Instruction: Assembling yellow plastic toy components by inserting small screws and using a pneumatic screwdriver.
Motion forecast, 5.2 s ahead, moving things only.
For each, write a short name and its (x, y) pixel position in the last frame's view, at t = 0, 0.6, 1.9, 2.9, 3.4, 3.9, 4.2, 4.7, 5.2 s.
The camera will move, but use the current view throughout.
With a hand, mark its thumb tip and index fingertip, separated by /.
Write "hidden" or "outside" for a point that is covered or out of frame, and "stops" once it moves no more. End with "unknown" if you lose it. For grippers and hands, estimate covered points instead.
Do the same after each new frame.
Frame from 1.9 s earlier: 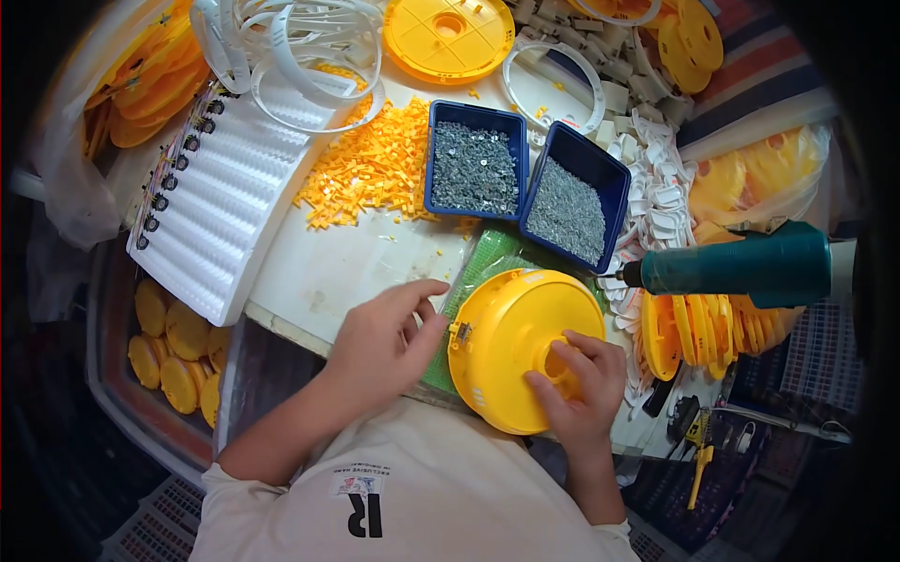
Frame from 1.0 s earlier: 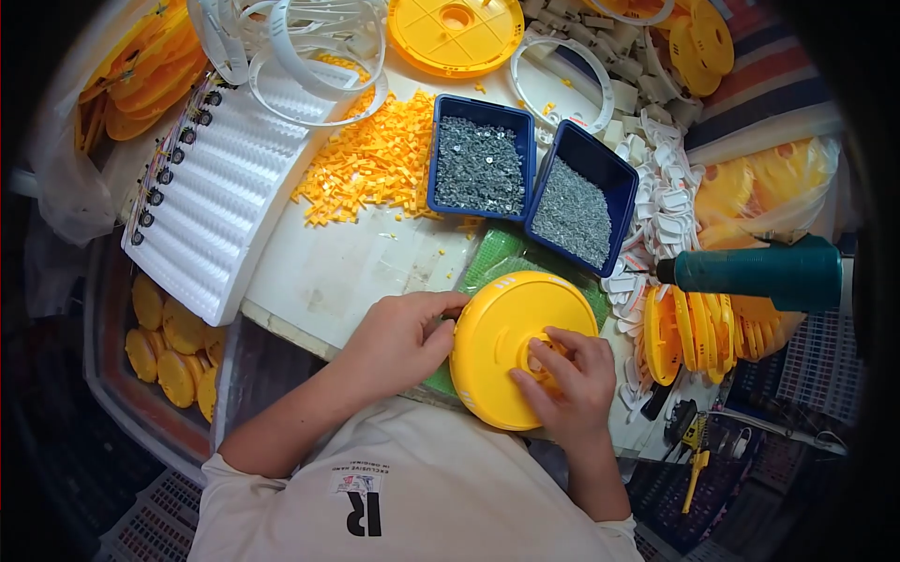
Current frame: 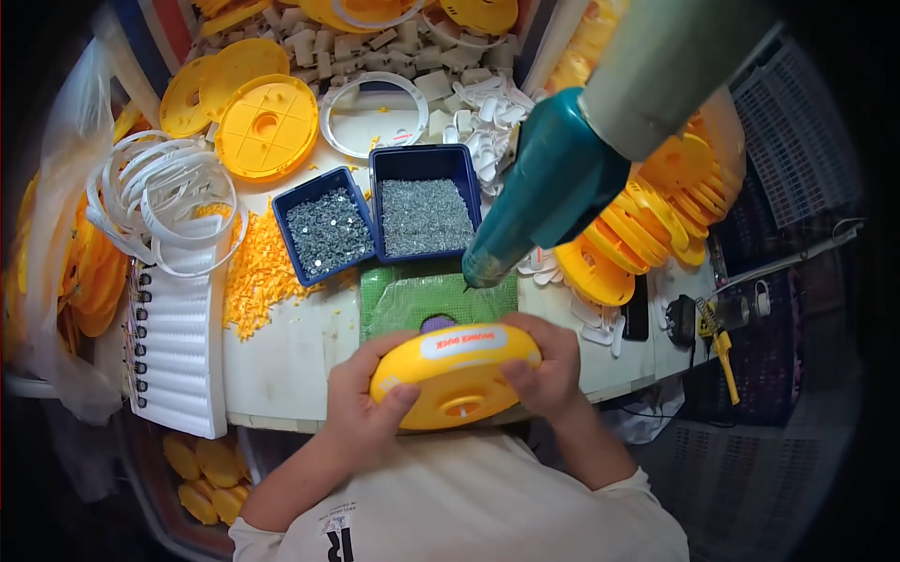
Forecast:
round yellow plastic toy housing: (456, 375) (439, 337) stops
left hand: (420, 390)/(409, 337) (392, 387)/(407, 376) (417, 217)/(413, 196) (448, 222)/(456, 196) (404, 206)/(397, 194) (405, 205)/(402, 192) (408, 214)/(403, 204) (413, 222)/(401, 215) (394, 316)/(391, 304)
right hand: (501, 362)/(500, 328) (489, 394)/(485, 375) (493, 245)/(490, 232) (508, 307)/(511, 297) (478, 218)/(479, 212) (440, 197)/(442, 190) (433, 209)/(431, 201) (473, 231)/(477, 224) (483, 327)/(482, 318)

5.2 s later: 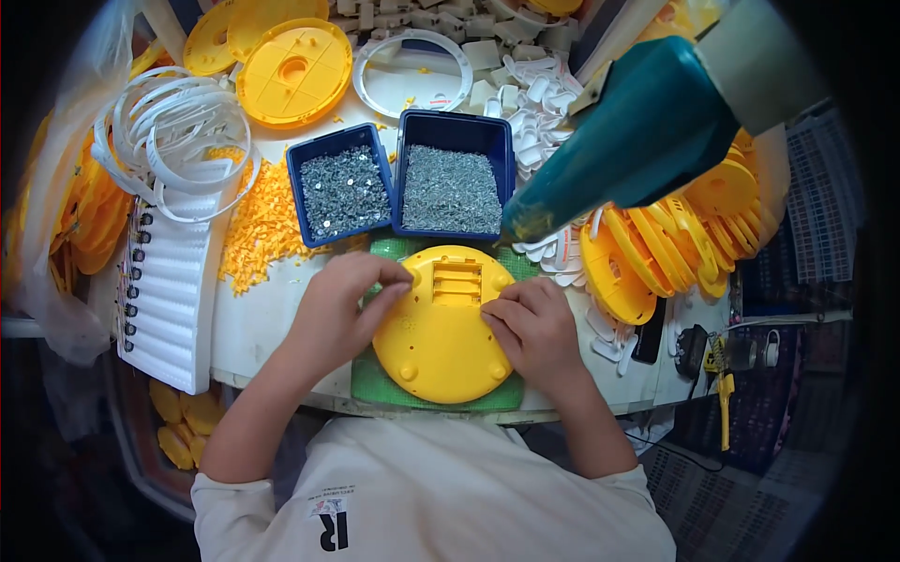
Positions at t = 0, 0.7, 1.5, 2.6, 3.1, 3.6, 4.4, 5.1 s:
left hand: (400, 295)/(399, 283) (411, 360)/(407, 349) (473, 187)/(465, 169) (434, 208)/(447, 188) (437, 205)/(429, 198) (431, 211)/(427, 202) (412, 241)/(404, 236) (412, 268)/(415, 256)
right hand: (492, 321)/(494, 312) (483, 219)/(482, 205) (490, 189)/(494, 181) (564, 237)/(567, 228) (529, 268)/(531, 264) (518, 276)/(519, 276) (507, 269)/(505, 266) (498, 256)/(483, 239)

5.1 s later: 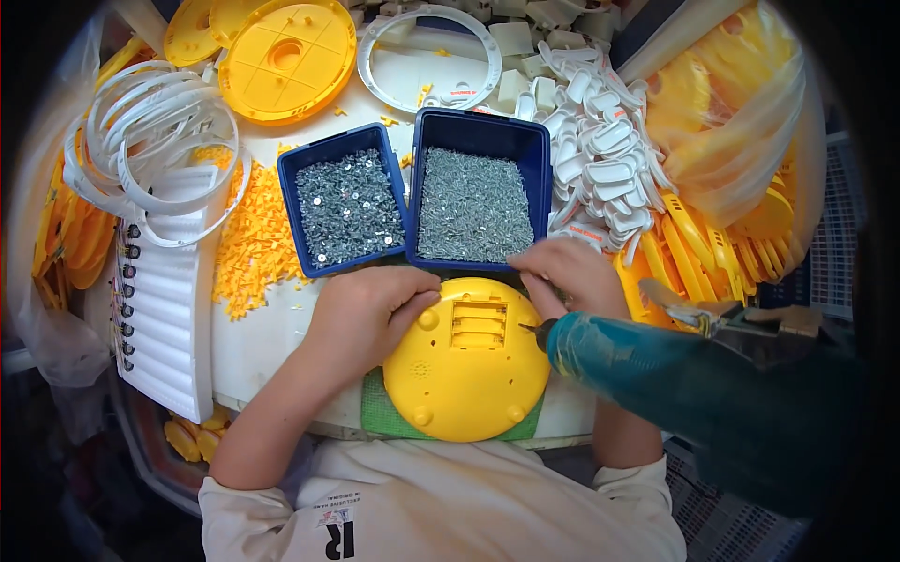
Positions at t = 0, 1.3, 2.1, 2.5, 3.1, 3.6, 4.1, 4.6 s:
left hand: (427, 297)/(430, 282) (446, 230)/(439, 219) (389, 338)/(386, 329) (384, 369)/(386, 342) (456, 220)/(443, 208) (411, 324)/(410, 313) (423, 435)/(418, 436) (424, 431)/(415, 426)
right hand: (524, 287)/(510, 269) (552, 363)/(550, 356) (527, 244)/(525, 229) (493, 208)/(494, 197) (585, 358)/(588, 348) (504, 424)/(510, 421) (549, 407)/(560, 396) (800, 422)/(678, 237)

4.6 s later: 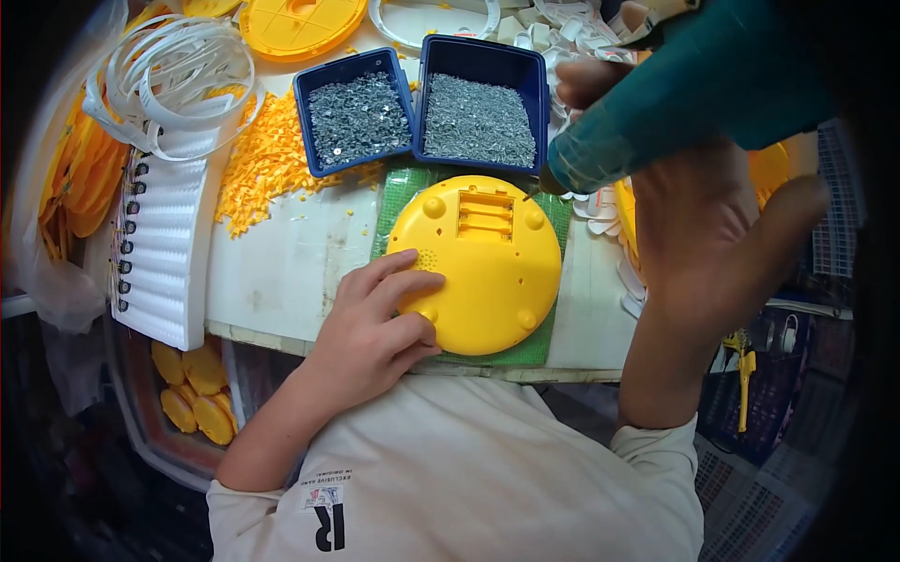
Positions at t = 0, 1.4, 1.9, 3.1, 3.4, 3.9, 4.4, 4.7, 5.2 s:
round yellow plastic toy housing: (474, 266) (478, 266) (480, 268) (487, 267) (483, 269) (480, 271) (488, 280) (479, 278) (484, 288)
teal pneumatic screwdriver: (689, 91) (680, 255) (636, 270) (530, 202) (435, 172) (420, 174) (545, 109) (531, 121) (661, 167)
left hand: (429, 350)/(419, 339) (448, 246)/(424, 184) (459, 252)/(437, 180) (449, 264)/(410, 197) (445, 265)/(397, 195) (444, 268)/(402, 190) (479, 225)/(458, 167) (475, 224)/(451, 164) (537, 247)/(526, 198)
right hand: (831, 231)/(653, 58) (753, 302)/(626, 172) (686, 317)/(562, 220) (694, 279)/(462, 131) (546, 201)/(377, 152) (558, 232)/(367, 150) (632, 120)/(472, 79) (598, 133)/(449, 104) (717, 210)/(601, 111)

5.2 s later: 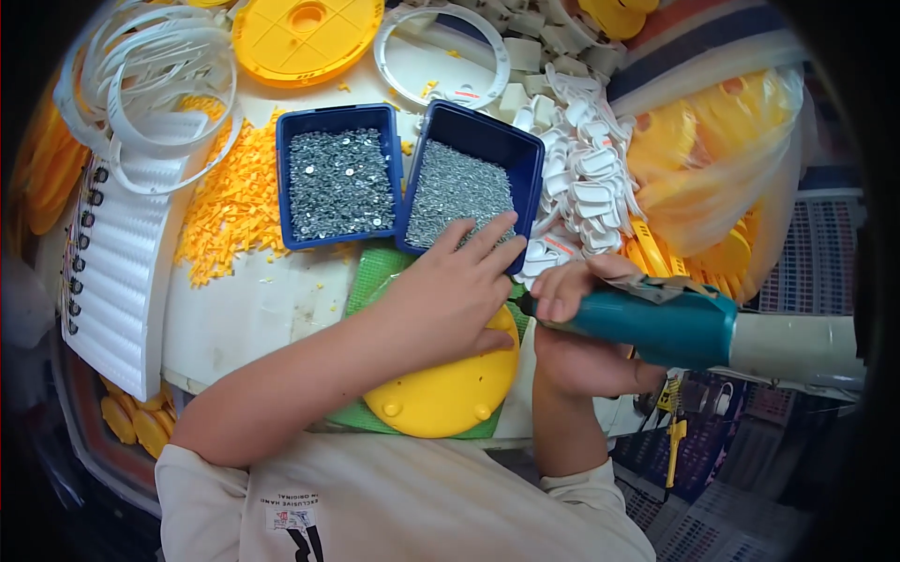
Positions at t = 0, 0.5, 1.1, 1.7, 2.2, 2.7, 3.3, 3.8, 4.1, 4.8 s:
round yellow plastic toy housing: (440, 361) (440, 359) (431, 346) stops
teal pneumatic screwdriver: (640, 318) (611, 308) (608, 387) (607, 445) (555, 468) (568, 481) (523, 494) (551, 421) (535, 442) (600, 370)
left hand: (499, 338)/(497, 290) (502, 338)/(504, 281) (500, 387)/(512, 349) (474, 404)/(494, 367) (454, 415)/(477, 378) (390, 417)/(422, 367) (394, 411)/(421, 373) (386, 409)/(397, 385) (385, 411)/(395, 384) (464, 425)/(474, 357)
right hand: (677, 356)/(601, 252) (658, 346)/(576, 257) (630, 440)/(605, 354) (626, 499)/(597, 407) (569, 518)/(522, 440) (561, 534)/(497, 460) (405, 476)/(413, 471) (528, 487)/(447, 365) (453, 451)/(420, 413) (617, 435)/(568, 314)

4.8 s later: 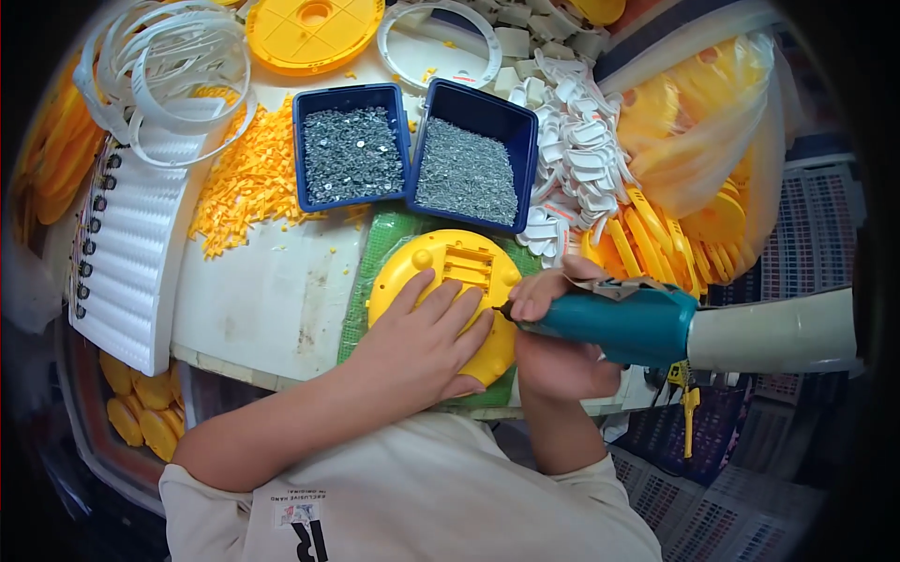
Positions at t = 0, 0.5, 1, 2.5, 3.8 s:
round yellow plastic toy housing: (447, 312) (446, 311) (445, 312) (429, 392) (152, 404)
teal pneumatic screwdriver: (607, 320) (605, 316) (675, 213) stops
left hand: (478, 388)/(484, 317) (475, 384)/(485, 315) (399, 389)/(436, 332) (385, 443)/(401, 444) (153, 422)/(141, 427)
right hand: (634, 367)/(571, 253) (634, 359)/(570, 243) (596, 252)/(561, 229) (594, 357)/(516, 331) (289, 377)/(281, 367)

